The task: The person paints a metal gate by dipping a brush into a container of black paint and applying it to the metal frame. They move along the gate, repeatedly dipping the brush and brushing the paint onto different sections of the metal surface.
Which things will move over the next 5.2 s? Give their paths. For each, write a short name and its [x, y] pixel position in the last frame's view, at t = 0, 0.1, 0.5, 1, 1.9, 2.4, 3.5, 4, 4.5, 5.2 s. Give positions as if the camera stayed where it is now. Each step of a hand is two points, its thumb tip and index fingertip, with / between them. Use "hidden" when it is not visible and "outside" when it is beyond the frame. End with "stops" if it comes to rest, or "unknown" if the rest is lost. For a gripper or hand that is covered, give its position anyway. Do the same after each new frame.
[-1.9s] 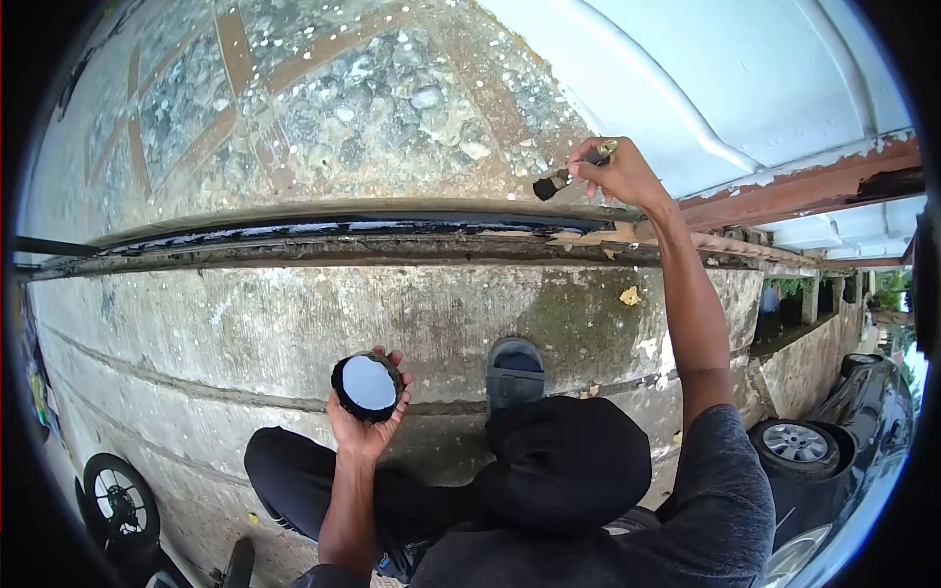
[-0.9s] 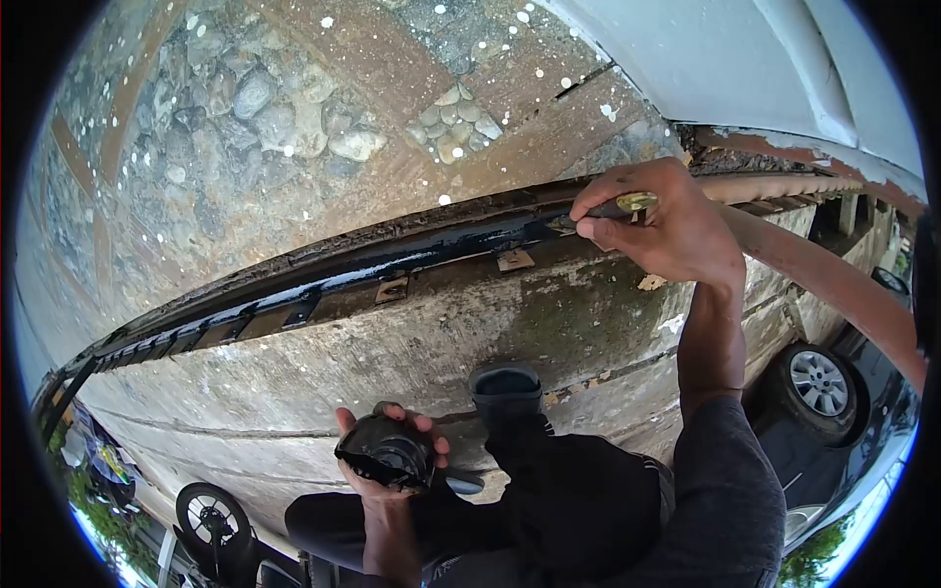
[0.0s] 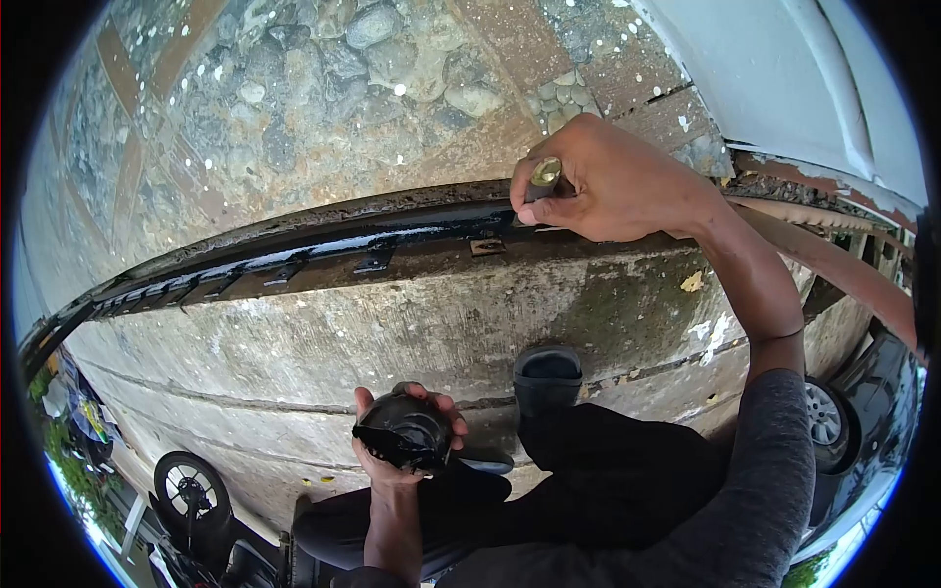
round black paint container: [410, 426] [404, 427] [408, 422] [423, 423] [428, 409] [426, 410] [410, 424] [407, 434] [405, 438] [403, 441]
paintbrush with dark handle: [540, 185] [500, 184] [507, 180] [516, 202] [546, 199] [564, 190] [373, 203] [291, 243] [299, 244] [440, 216]
right hand: [530, 214]/[532, 205] [496, 209]/[501, 198] [500, 210]/[502, 205] [508, 234]/[508, 224] [542, 221]/[526, 211] [556, 214]/[543, 205] [373, 225]/[374, 220] [291, 254]/[287, 252] [311, 257]/[310, 254] [442, 231]/[438, 225]

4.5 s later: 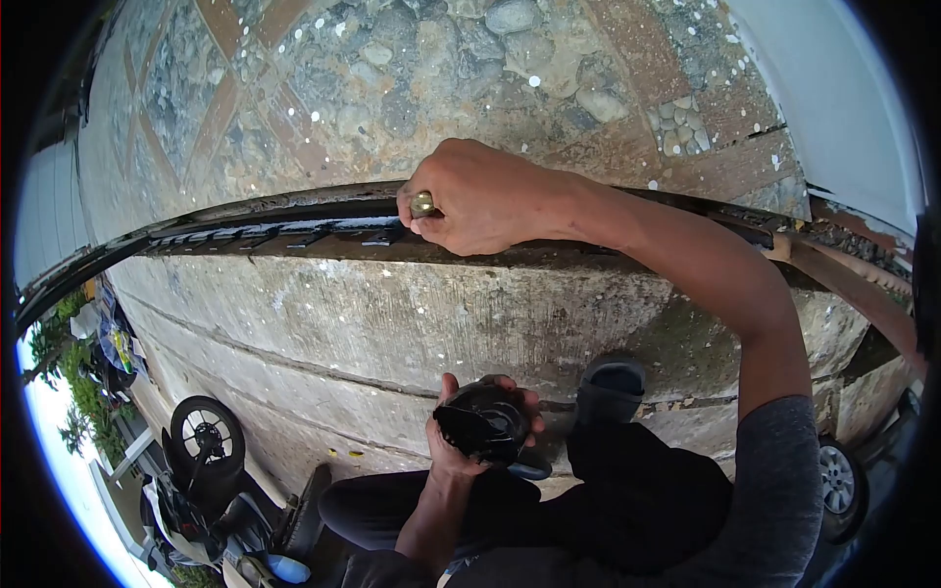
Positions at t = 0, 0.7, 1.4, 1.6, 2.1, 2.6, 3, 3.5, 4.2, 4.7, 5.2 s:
round black paint container: [482, 422] [479, 425] [462, 444] [457, 444] [506, 424] [577, 400] [597, 399] [601, 389] [635, 372] [644, 363] [642, 347]
paintbrush with dark handle: [419, 207] [574, 206] [711, 285] [683, 308] [717, 426] outside [669, 587] [648, 482] [695, 428] [682, 405] [731, 371]
left hand: [434, 377]/[501, 382] [431, 380]/[498, 381] [434, 422]/[489, 404] [430, 420]/[489, 403] [475, 395]/[540, 394] [531, 366]/[590, 374] [555, 363]/[618, 372] [568, 350]/[607, 363] [604, 340]/[652, 344] [613, 328]/[658, 333] [615, 319]/[660, 323]
right hand: [431, 222]/[428, 221] [574, 221]/[569, 215] [697, 291]/[692, 281] [681, 312]/[683, 295] [720, 435]/[719, 415] outside outside/[681, 581] [651, 485]/[652, 474] [723, 448]/[717, 424] [691, 437]/[691, 415] [726, 403]/[715, 395]

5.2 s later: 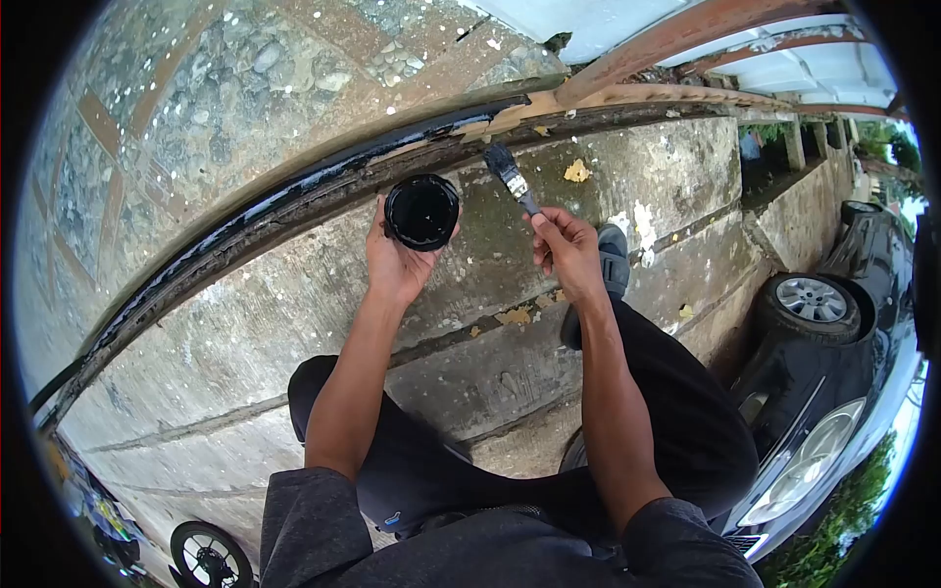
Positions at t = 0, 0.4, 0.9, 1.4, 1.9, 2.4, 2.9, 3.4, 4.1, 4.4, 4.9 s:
round black paint container: [422, 212] [402, 239] [415, 239] [410, 244] [412, 243] [418, 240] [427, 236] [422, 236] [430, 224] [418, 227] [409, 238]
paintbrush with dark handle: [519, 188] [528, 143] [531, 138] [529, 154] [531, 137] [548, 134] [537, 165] [471, 245] [481, 249] [527, 188] [522, 150]
left hand: [381, 197]/[426, 187] [372, 223]/[413, 211] [385, 220]/[427, 209] [374, 224]/[421, 213] [375, 225]/[423, 214] [388, 220]/[433, 209] [394, 219]/[442, 211] [375, 217]/[411, 212] [384, 209]/[422, 199] [377, 212]/[422, 202] [373, 222]/[417, 209]
right hand: [537, 216]/[526, 220] [534, 163]/[528, 170] [539, 160]/[535, 171] [535, 171]/[531, 182] [544, 156]/[541, 164] [563, 160]/[561, 165] [546, 189]/[544, 194] [495, 259]/[503, 249] [512, 249]/[499, 283] [550, 200]/[530, 228] [534, 163]/[523, 182]

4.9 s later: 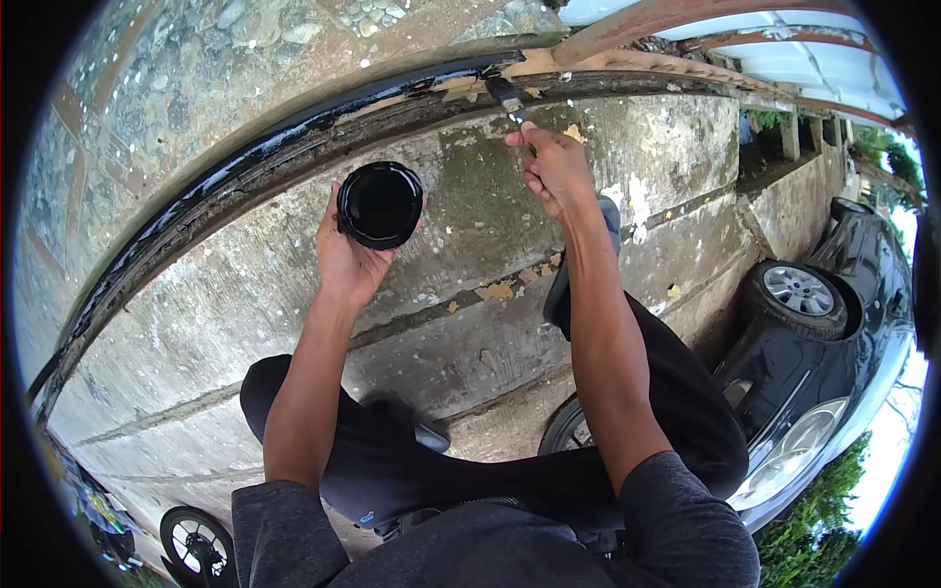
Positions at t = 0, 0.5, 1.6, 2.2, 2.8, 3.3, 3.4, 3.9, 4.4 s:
paintbrush with dark handle: [513, 109] [505, 97] [504, 100] [536, 97] [513, 120] [518, 105] [487, 105] [515, 111] [524, 89]
right hand: [527, 124]/[513, 145] [517, 113]/[503, 131] [506, 122]/[507, 138] [529, 126]/[533, 141] [523, 148]/[528, 157] [507, 126]/[497, 140] [491, 125]/[484, 140] [523, 134]/[527, 140] [539, 106]/[549, 111]

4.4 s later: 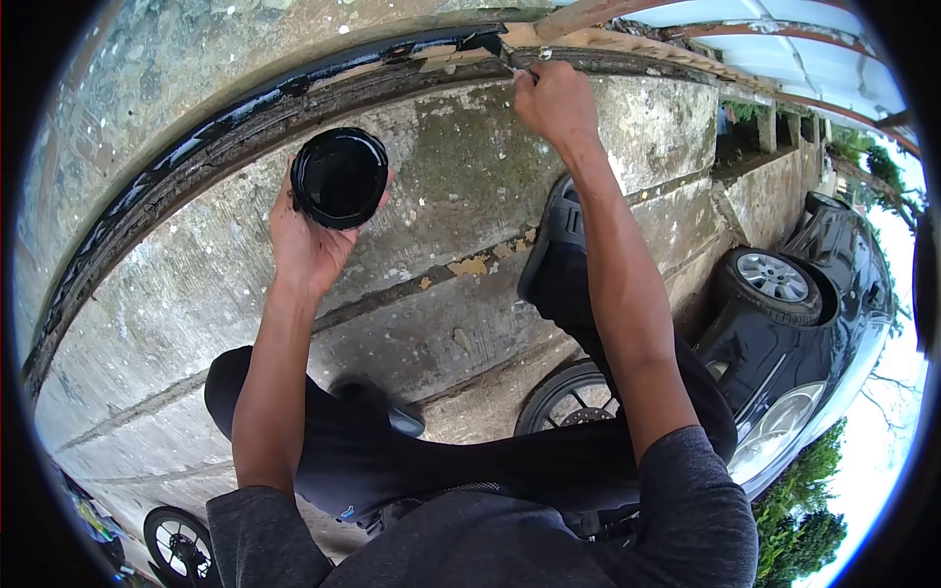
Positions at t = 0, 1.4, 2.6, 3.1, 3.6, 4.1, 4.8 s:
paintbrush with dark handle: [507, 57] [468, 74] [510, 73] [512, 70] [514, 72] [514, 79] [506, 84]
right hand: [521, 74]/[531, 81] [468, 96]/[473, 104] [511, 95]/[497, 103] [509, 88]/[488, 95] [509, 100]/[499, 108] [500, 101]/[497, 115] [487, 98]/[481, 111]

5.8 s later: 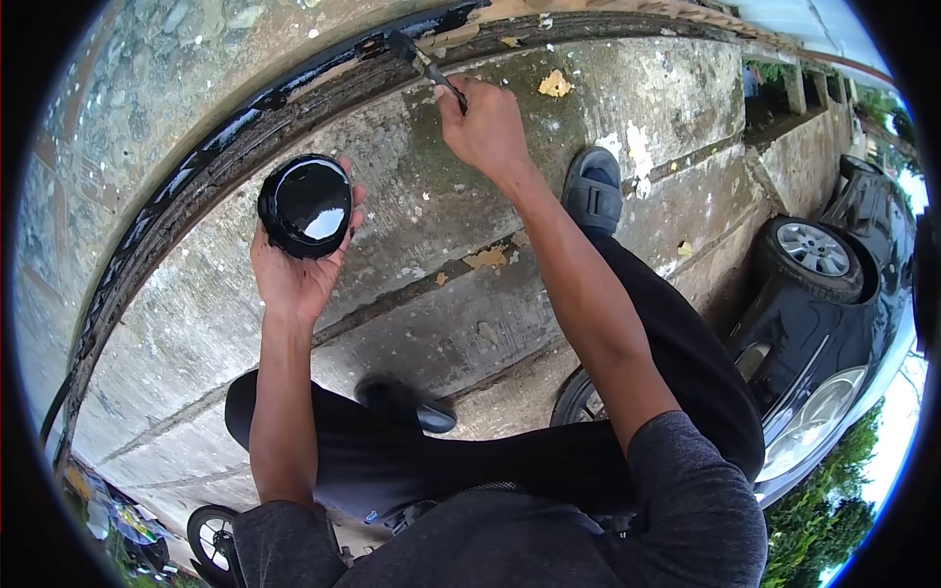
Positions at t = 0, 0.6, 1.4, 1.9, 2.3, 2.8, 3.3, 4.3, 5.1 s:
round black paint container: [306, 206] [293, 209] [245, 237] [246, 232] [249, 235] [249, 240] [256, 232] [252, 233] hidden
paintbrush with dark handle: [426, 68] [413, 82] [431, 65] [373, 79] [356, 89] [364, 93] [359, 85] [377, 84] [382, 63]
left hand: [266, 193]/[321, 162] [254, 195]/[311, 162] [209, 233]/[247, 189] [208, 236]/[243, 191] [211, 238]/[247, 191] [211, 240]/[245, 195] [219, 231]/[258, 187] [212, 235]/[248, 189] unknown
right hand: [442, 92]/[449, 92] [419, 113]/[421, 125] [432, 96]/[440, 109] [362, 108]/[367, 118] [352, 116]/[366, 121] [354, 133]/[364, 144] [349, 115]/[352, 128] [392, 120]/[405, 111] [401, 89]/[422, 84]

